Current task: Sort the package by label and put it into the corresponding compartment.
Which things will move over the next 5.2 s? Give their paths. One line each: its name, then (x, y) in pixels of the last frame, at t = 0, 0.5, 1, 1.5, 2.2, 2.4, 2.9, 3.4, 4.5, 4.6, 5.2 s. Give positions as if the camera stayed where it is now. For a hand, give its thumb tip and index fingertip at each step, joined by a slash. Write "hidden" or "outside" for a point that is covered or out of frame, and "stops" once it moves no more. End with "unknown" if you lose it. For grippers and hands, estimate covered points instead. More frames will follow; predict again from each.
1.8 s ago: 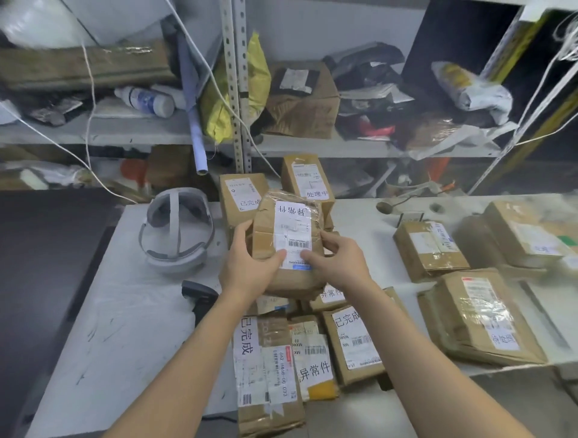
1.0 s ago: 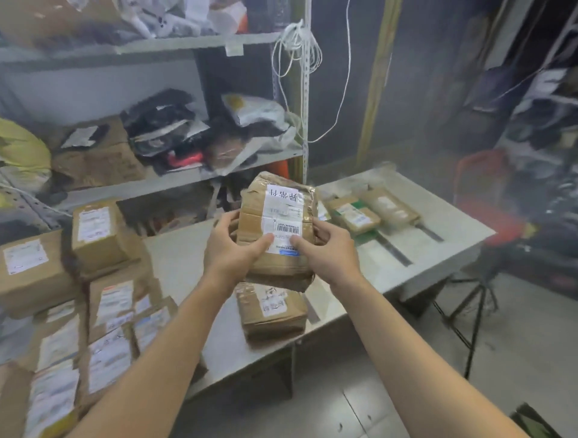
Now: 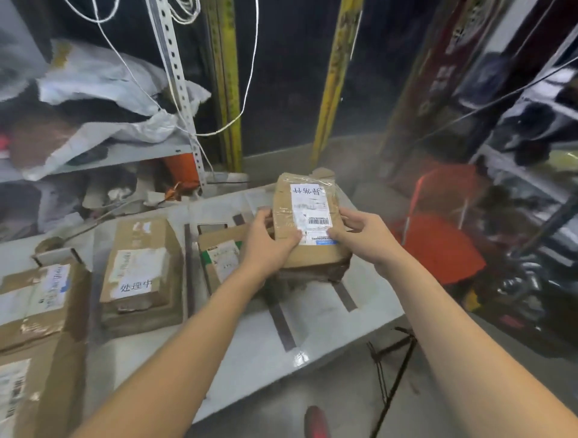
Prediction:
tape-wrapped flat cardboard parcel labeled 异常件: (310, 222) (301, 228) stops
yellow-taped cardboard box labeled 处理中: outside outside outside outside outside outside outside outside outside (29, 276) (128, 237)
left hand: (303, 231)/(281, 211) (302, 236)/(283, 224) (300, 233)/(287, 225) (254, 226)/(235, 198) outside outside outside outside outside outside (56, 271)/(62, 244)
right hand: (331, 232)/(333, 210) (321, 237)/(314, 229) (319, 229)/(312, 218) (283, 212)/(278, 196) outside outside outside outside outside outside (83, 274)/(100, 257)

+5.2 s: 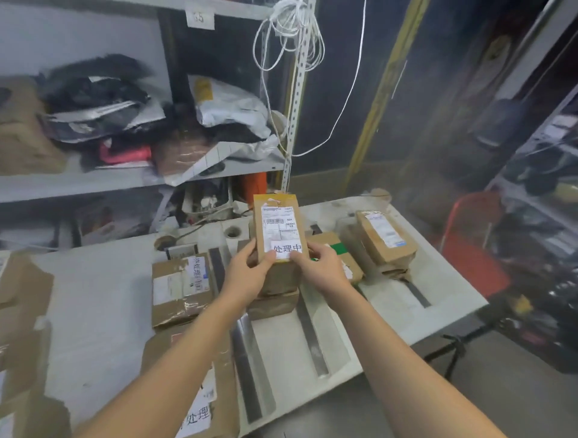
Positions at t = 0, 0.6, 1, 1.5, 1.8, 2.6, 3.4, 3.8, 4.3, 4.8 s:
plain cardboard box with white 已完成 label: outside outside outside outside outside outside outside outside (38, 362) (361, 302)
left hand: (272, 249)/(263, 231) (270, 236)/(253, 232) (210, 276)/(182, 249) outside outside outside outside outside outside (347, 354)/(334, 311)
right hand: (292, 251)/(292, 242) (299, 234)/(303, 223) (263, 258)/(258, 233) (82, 341)/(79, 299) outside outside outside outside outside/(85, 387) (371, 355)/(390, 308)

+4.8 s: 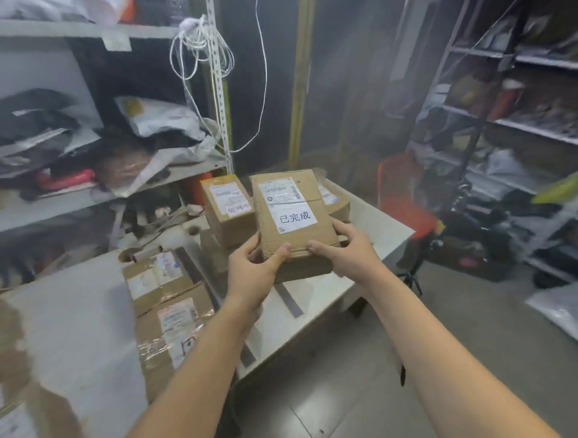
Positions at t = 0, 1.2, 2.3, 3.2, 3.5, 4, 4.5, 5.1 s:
plain cardboard box with white 已完成 label: (294, 217) (284, 206) (291, 217) stops
cardboard box with red-marked 已完成 label: outside outside outside outside outside outside (45, 230) (226, 163)
left hand: (289, 246)/(275, 223) (301, 208)/(289, 197) (18, 322)/outside outside outside outside outside (219, 158)/(196, 135)
right hand: (305, 243)/(315, 217) (303, 205)/(299, 201) (114, 269)/(93, 240) outside outside outside (21, 242)/(31, 215) (249, 164)/(256, 142)

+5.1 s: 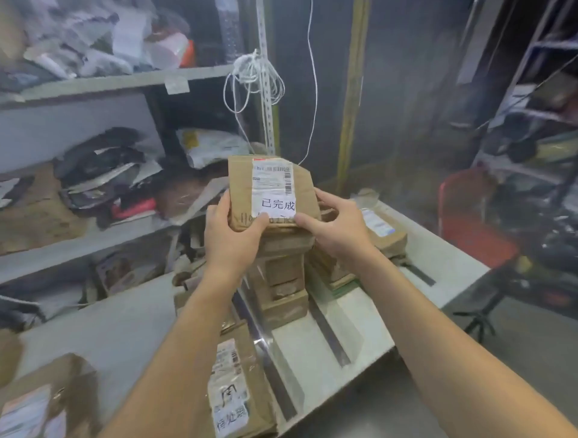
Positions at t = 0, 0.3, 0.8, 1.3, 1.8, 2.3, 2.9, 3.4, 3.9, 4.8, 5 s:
cardboard box with red-marked 已完成 label: (273, 199) (327, 187) (334, 210) stops
cardboard box with 异常件 label and blank white sticker: (45, 406) (45, 406) (45, 406) (45, 406) (45, 406) (45, 406) (45, 406) (38, 417) (36, 384) (210, 268) (299, 252)
left hand: (264, 210)/(241, 185) (325, 190)/(303, 173) (337, 204)/(317, 194) (344, 204)/(319, 208) (284, 253)/(256, 238) outside outside outside outside (186, 294)/(163, 263) (284, 271)/(253, 243)
right hand: (295, 216)/(304, 189) (347, 192)/(352, 172) (355, 205)/(352, 194) (362, 203)/(354, 195) (313, 236)/(293, 216) (194, 360)/(169, 327) (60, 402)/(55, 376) (37, 424)/(75, 395) (45, 395)/(61, 364) (234, 293)/(249, 251) (331, 269)/(337, 231)

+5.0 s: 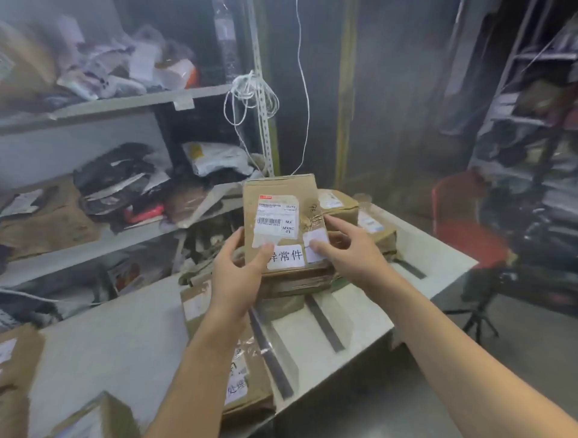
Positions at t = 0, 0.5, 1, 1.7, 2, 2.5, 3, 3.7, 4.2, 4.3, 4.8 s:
cardboard box with 异常件 label and blank white sticker: (285, 230) (376, 188) (391, 188) (370, 205) (375, 202) stops
left hand: (272, 243)/(247, 224) (371, 190)/(347, 176) (392, 185)/(375, 177) (384, 199)/(367, 194) (388, 198)/(363, 189) (334, 218)/(315, 203) (202, 354)/(157, 324) outside outside outside outside
right hand: (312, 242)/(317, 212) (406, 192)/(402, 173) (417, 180)/(410, 171) (395, 197)/(389, 191) (398, 185)/(391, 177) (365, 199)/(351, 188) (266, 285)/(244, 266) (81, 331)/(71, 314) outside/(6, 383) outside/(7, 387) outside/(10, 410)

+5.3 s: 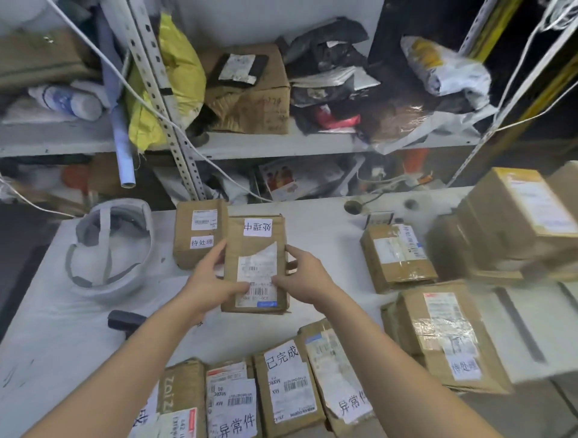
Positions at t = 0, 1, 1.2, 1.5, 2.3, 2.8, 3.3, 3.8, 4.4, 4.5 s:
flat cardboard box with 处理中 label and blue-marked sticker: (256, 264) (577, 204) outside (569, 186) (564, 186) (564, 186) hidden hidden hidden hidden
left hand: (249, 288)/(234, 237) outside outside outside/(566, 165) (553, 197)/(531, 166) (408, 288)/(371, 244) (237, 307)/(210, 270) (178, 271)/(160, 247) (184, 244)/(173, 238) (184, 246)/(177, 236)
right hand: (277, 275)/(276, 249) outside outside outside outside (485, 248)/(461, 211) (335, 285)/(317, 249) (253, 254)/(248, 231) (206, 244)/(221, 233) (207, 246)/(222, 234)

